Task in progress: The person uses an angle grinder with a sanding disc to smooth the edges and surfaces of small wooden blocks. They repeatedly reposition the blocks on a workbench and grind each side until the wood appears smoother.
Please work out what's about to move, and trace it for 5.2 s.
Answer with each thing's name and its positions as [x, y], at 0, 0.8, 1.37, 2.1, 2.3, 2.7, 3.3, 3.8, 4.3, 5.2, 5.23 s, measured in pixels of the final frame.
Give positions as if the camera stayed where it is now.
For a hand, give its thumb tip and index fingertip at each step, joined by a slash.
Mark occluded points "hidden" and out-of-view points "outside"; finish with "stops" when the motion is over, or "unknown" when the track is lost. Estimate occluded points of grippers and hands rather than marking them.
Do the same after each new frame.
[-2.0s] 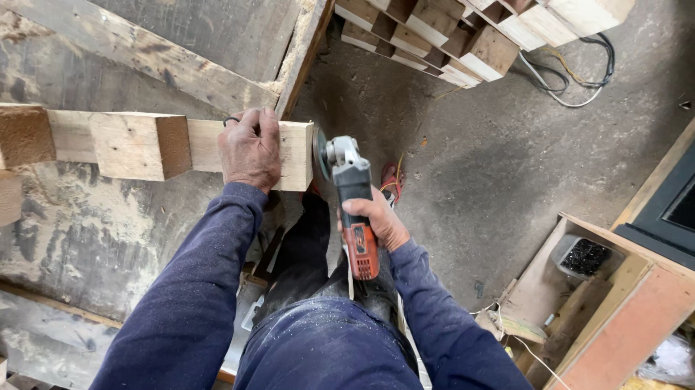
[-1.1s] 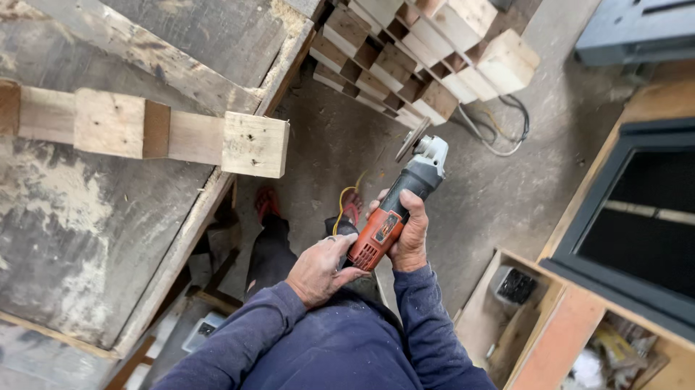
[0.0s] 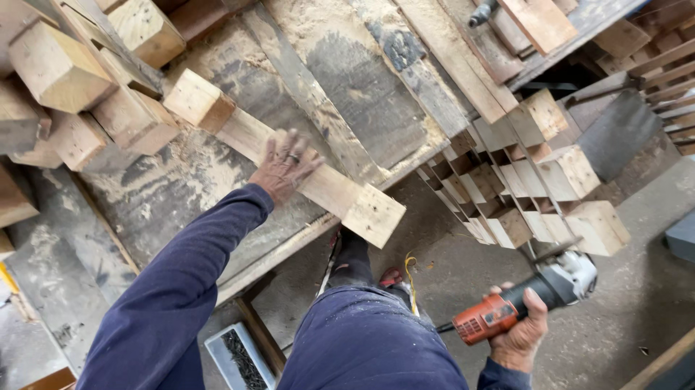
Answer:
orange and black angle grinder: [525, 298] [566, 362] [553, 385] [506, 297] [504, 297] [525, 295] [569, 236] [451, 194] [415, 144] [373, 111] [375, 109]
pale plank with three blocks: [285, 163] [440, 226] [517, 223] [509, 177] [506, 178] [506, 178] hidden hidden hidden hidden hidden
left hand: [291, 175]/[332, 151] [448, 259]/[487, 219] [526, 244]/[566, 231] [535, 181]/[561, 183] [534, 193]/[534, 169] [518, 235]/[503, 222] [566, 294]/[516, 234] [474, 256]/[430, 203] [268, 67]/[238, 44] outside outside
right hand: [531, 294]/[516, 285] [585, 360]/[561, 347] [566, 384]/[550, 373] [513, 295]/[496, 289] [510, 296]/[493, 289] [534, 295]/[519, 289] [576, 244]/[551, 231] [448, 213]/[435, 203] [400, 166]/[413, 143] [360, 127]/[371, 115] [362, 124]/[372, 112]

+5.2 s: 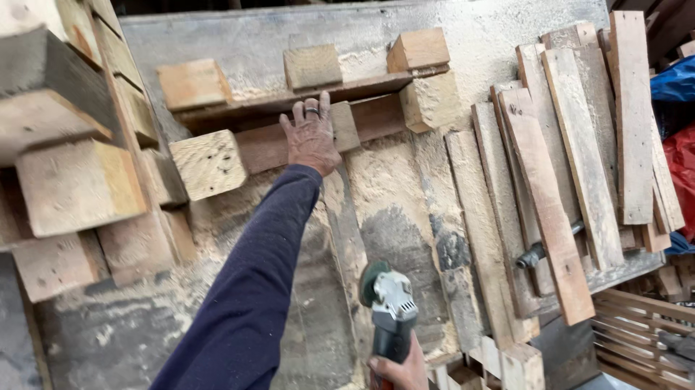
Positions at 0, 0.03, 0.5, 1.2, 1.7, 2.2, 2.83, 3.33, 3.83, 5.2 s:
orange and black angle grinder: [391, 333] [394, 332] [432, 316] [372, 389] outside [317, 345] [422, 376] [433, 381] [424, 364] hidden
reddish plank with three blocks: [326, 130] [326, 133] [342, 218] [195, 330] [202, 355] [199, 340] [214, 371] [217, 374] [223, 364] hidden
left hand: [330, 153]/[323, 90] [334, 158]/[321, 98] [337, 231]/[344, 187] [228, 350]/[187, 326] [236, 358]/[181, 325] [217, 360]/[171, 322] [333, 342]/[290, 278] [331, 322]/[319, 273] [334, 324]/[318, 275] unknown
right hand: [375, 359]/[384, 323] [379, 356]/[387, 321] [424, 339]/[424, 314] outside/[368, 375] outside/[366, 374] [280, 380]/[289, 335] outside/[414, 364] outside/[419, 377] [412, 388]/[415, 348] unknown

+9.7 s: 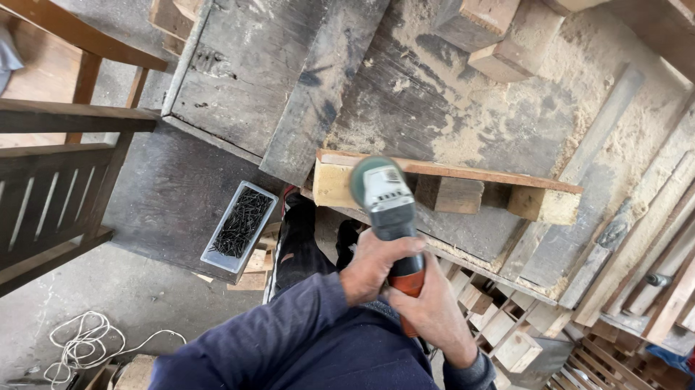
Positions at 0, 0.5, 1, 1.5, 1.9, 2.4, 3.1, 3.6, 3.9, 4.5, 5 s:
orange and black angle grinder: [394, 230] [371, 240] [373, 250] [358, 234] [356, 241] [362, 257] [360, 227] [378, 258] [395, 257] [365, 248] [392, 244]
left hand: [419, 244]/[414, 236] [394, 252]/[392, 244] [396, 258]/[394, 249] [381, 248]/[379, 242] [379, 252]/[378, 244] [383, 261]/[381, 247] [381, 234]/[382, 227] [398, 269]/[396, 253] [418, 272]/[416, 257] [388, 259]/[387, 243] [414, 258]/[416, 246]
right hand: [387, 293]/[404, 261] [371, 304]/[386, 269] [370, 313]/[384, 272] [360, 300]/[376, 259] [357, 304]/[375, 260] [367, 316]/[379, 273] [374, 292]/[381, 250] [387, 315]/[402, 274] [402, 312]/[416, 278] [375, 307]/[392, 245] [397, 303]/[418, 253]

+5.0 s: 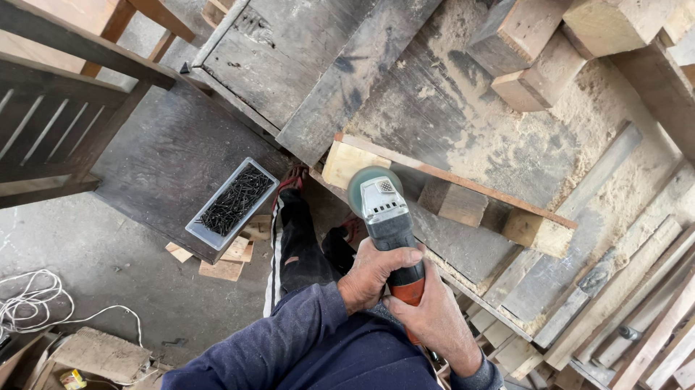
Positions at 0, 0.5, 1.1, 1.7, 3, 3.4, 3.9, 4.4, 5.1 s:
orange and black angle grinder: [393, 241] [414, 245] [375, 246] [352, 243] [400, 236] [417, 236] [393, 221] [418, 225] [396, 242]
left hand: [415, 255]/[417, 246] [435, 264]/[436, 256] [396, 259]/[396, 246] [373, 257]/[372, 240] [424, 250]/[424, 242] [439, 252]/[437, 241] [415, 235]/[415, 227] [438, 240]/[435, 235] [418, 257]/[418, 248]
right hand: [388, 300]/[414, 256] [398, 300]/[422, 275] [370, 307]/[391, 270] [358, 305]/[377, 257] [391, 293]/[424, 243] [401, 290]/[424, 263] [384, 277]/[412, 243] [396, 277]/[420, 254] [384, 298]/[410, 272]

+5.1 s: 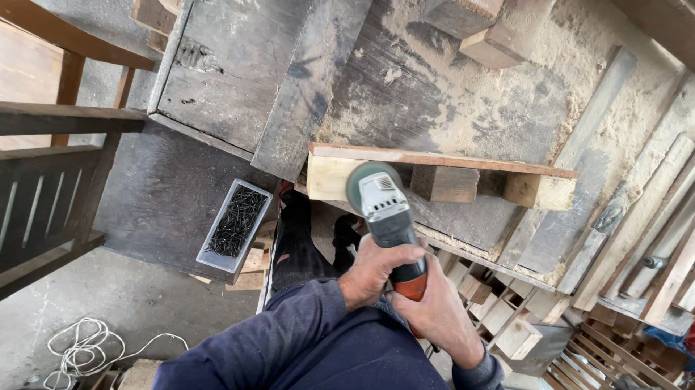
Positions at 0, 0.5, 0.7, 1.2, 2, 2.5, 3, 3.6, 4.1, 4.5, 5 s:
orange and black angle grinder: [394, 236] [380, 222] [393, 223] [457, 223] [514, 222] [434, 204] [489, 217] [521, 223] [414, 225] [405, 234] [409, 223]
left hand: [416, 250]/[417, 238] [403, 237]/[403, 228] [417, 236]/[417, 227] [486, 235]/[478, 225] [546, 232]/[533, 227] [463, 211]/[459, 202] [519, 228]/[512, 220] [548, 237]/[537, 229] [443, 230]/[436, 219] [434, 239]/[427, 228] [436, 229]/[429, 220]
right hand: [393, 294]/[415, 260] [379, 283]/[405, 237] [388, 280]/[418, 236] [460, 280]/[481, 226] [508, 270]/[521, 250] [453, 260]/[458, 215] [489, 271]/[501, 244] [505, 272]/[523, 258] [432, 282]/[431, 245] [431, 290]/[429, 238] [432, 282]/[431, 244]

